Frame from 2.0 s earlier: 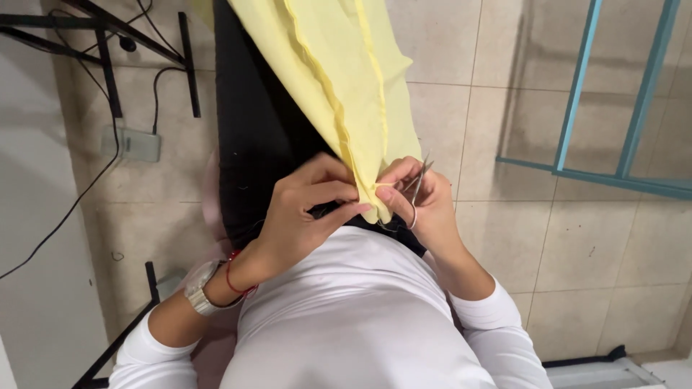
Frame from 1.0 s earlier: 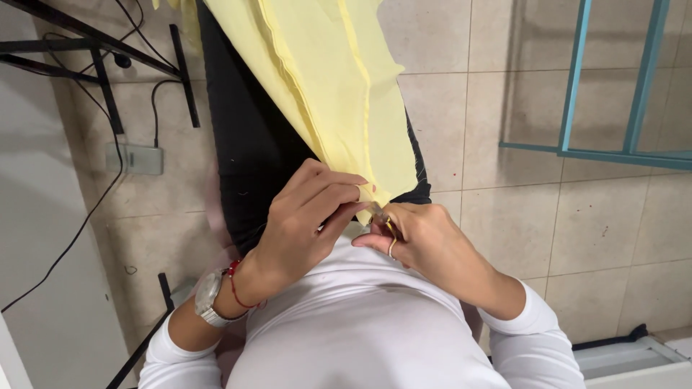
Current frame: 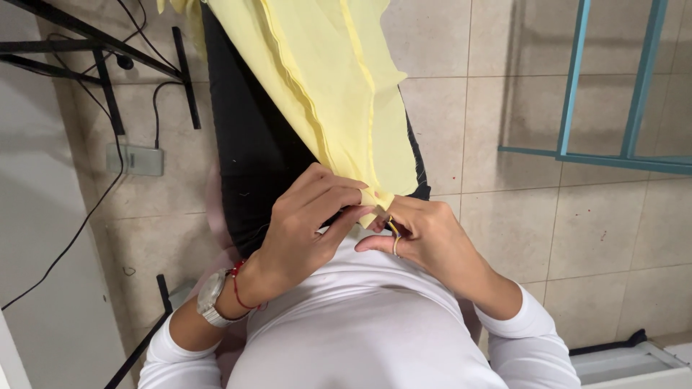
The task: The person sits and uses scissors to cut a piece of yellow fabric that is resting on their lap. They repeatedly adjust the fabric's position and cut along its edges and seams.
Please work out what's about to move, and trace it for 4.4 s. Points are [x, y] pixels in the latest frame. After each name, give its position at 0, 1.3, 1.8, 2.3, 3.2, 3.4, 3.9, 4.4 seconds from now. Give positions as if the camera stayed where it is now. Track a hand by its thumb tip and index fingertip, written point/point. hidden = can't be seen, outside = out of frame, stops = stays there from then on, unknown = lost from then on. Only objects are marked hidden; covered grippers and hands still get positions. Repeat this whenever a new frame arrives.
small metal scissors: [390, 224] [391, 225] [387, 226] [394, 222] [433, 199] [429, 206] [407, 218] [388, 228]
left hand: [370, 204]/[364, 208] [370, 207]/[366, 215] [369, 204]/[365, 213] [376, 213]/[373, 220] [363, 213]/[356, 214] [373, 215]/[361, 211] [370, 204]/[359, 210] [369, 208]/[366, 213]
right hand: [358, 247]/[379, 232] [361, 250]/[378, 242] [355, 249]/[376, 250] [363, 243]/[380, 240] [388, 194]/[396, 194] [388, 207]/[395, 202] [413, 183]/[432, 168] [358, 251]/[405, 242]

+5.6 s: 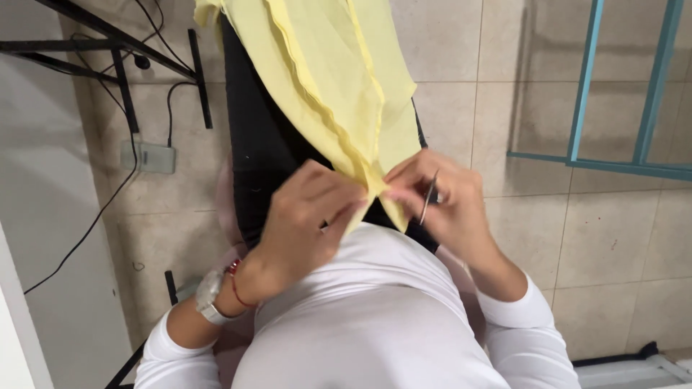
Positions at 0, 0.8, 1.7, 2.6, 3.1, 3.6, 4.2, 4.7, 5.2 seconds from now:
small metal scissors: [430, 193] [404, 176] [387, 217] [399, 225] [416, 184] [410, 193] [381, 218] [381, 215] [386, 213]
left hand: [365, 198]/[363, 202] [371, 197]/[364, 200] [367, 190]/[363, 196] [370, 195]/[368, 201] [363, 199]/[362, 199] [369, 200]/[354, 191] [365, 195]/[360, 196] [363, 195]/[357, 198] [360, 196]/[359, 203]
right hand: [383, 196]/[392, 199] [366, 175]/[370, 160] [358, 242]/[386, 230] [367, 241]/[386, 232] [371, 206]/[380, 195] [377, 189]/[377, 187] [354, 237]/[377, 233] [354, 235]/[377, 231] [359, 233]/[382, 236]

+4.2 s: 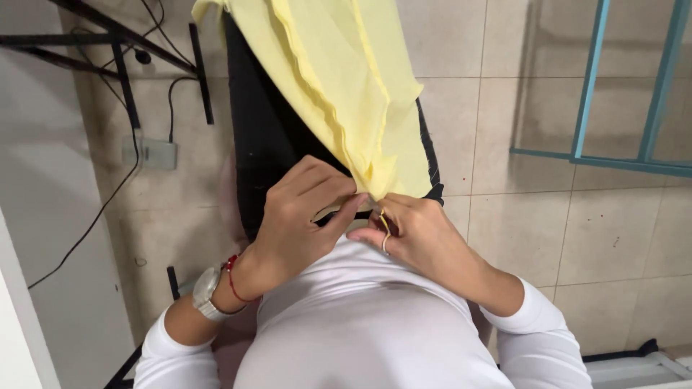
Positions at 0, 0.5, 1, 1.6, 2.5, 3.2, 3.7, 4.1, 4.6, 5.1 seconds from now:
small metal scissors: [383, 218] [383, 215] [387, 214] [389, 213] [427, 200] [411, 194] [382, 220] [380, 210] stops
right hand: [355, 237]/[379, 234] [355, 235]/[378, 232] [360, 234]/[384, 236] [362, 228]/[388, 228] [374, 218]/[379, 184] [374, 193]/[374, 189] [354, 238]/[379, 219] [350, 233]/[377, 219] [355, 232]/[383, 220] [356, 232]/[382, 222]

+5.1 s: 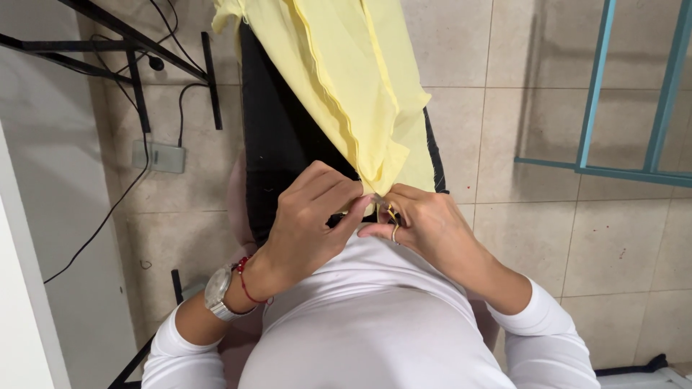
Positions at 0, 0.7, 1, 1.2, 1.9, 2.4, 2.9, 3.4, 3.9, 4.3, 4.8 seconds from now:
small metal scissors: [389, 212] [425, 216] [417, 190] [420, 191] [453, 219] [394, 230] [393, 226] [429, 209] [428, 214] [391, 236] [387, 223]
left hand: [370, 193]/[366, 197] [374, 199]/[370, 203] [366, 198]/[364, 199] [357, 207]/[356, 208] [377, 211]/[372, 209] [378, 209]/[374, 210] [376, 208]/[373, 215] [376, 211]/[377, 214] [379, 210]/[370, 199] [376, 201]/[375, 197] [374, 204]/[375, 205]
right hand: [362, 234]/[389, 225] [378, 224]/[399, 215] [375, 204]/[386, 193] [378, 207]/[385, 206] [405, 206]/[422, 200] [364, 254]/[388, 247] [364, 249]/[388, 244] [383, 212]/[391, 197] [387, 208]/[393, 209] [369, 241]/[391, 241] [361, 241]/[385, 242]

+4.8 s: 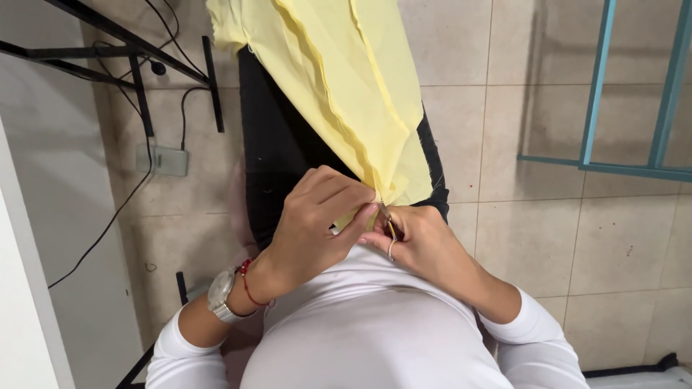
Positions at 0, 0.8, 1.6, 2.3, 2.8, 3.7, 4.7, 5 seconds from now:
small metal scissors: [388, 223] [431, 202] [458, 230] [386, 229] [387, 228] [435, 209] [386, 230] [387, 228]
left hand: [374, 203]/[375, 204] [367, 207]/[371, 209] [375, 204]/[376, 204] [372, 207]/[377, 206] [372, 208]/[378, 208] [359, 208]/[360, 207] [371, 211]/[370, 213] [370, 211]/[371, 216]
right hand: [363, 241]/[386, 242] [384, 204]/[391, 198] [394, 224]/[414, 218] [355, 255]/[382, 251] [355, 254]/[381, 251] [391, 203]/[393, 204] [357, 249]/[382, 246] [359, 245]/[383, 244]

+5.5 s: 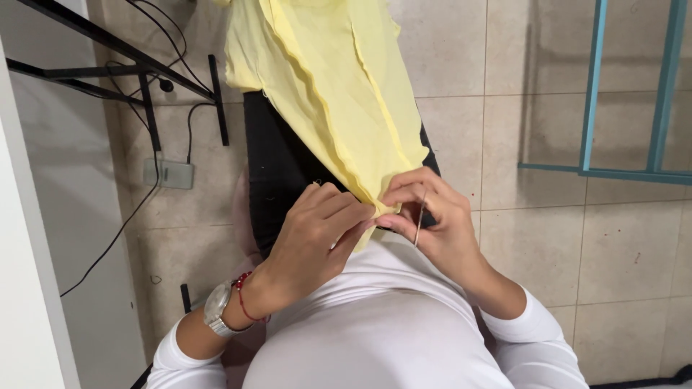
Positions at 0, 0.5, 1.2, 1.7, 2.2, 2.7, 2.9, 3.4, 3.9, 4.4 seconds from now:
small metal scissors: [421, 214] [424, 219] [389, 235] [392, 233] [432, 229] [434, 221] [430, 227] [389, 240] [390, 237] [432, 230]
right hand: [376, 219]/[385, 203] [382, 214]/[384, 216] [361, 255]/[384, 254] [364, 251]/[384, 256] [379, 240]/[388, 227] [391, 214]/[394, 211] [391, 215]/[393, 212] [362, 261]/[382, 257] [360, 259]/[379, 255] [383, 228]/[392, 211]

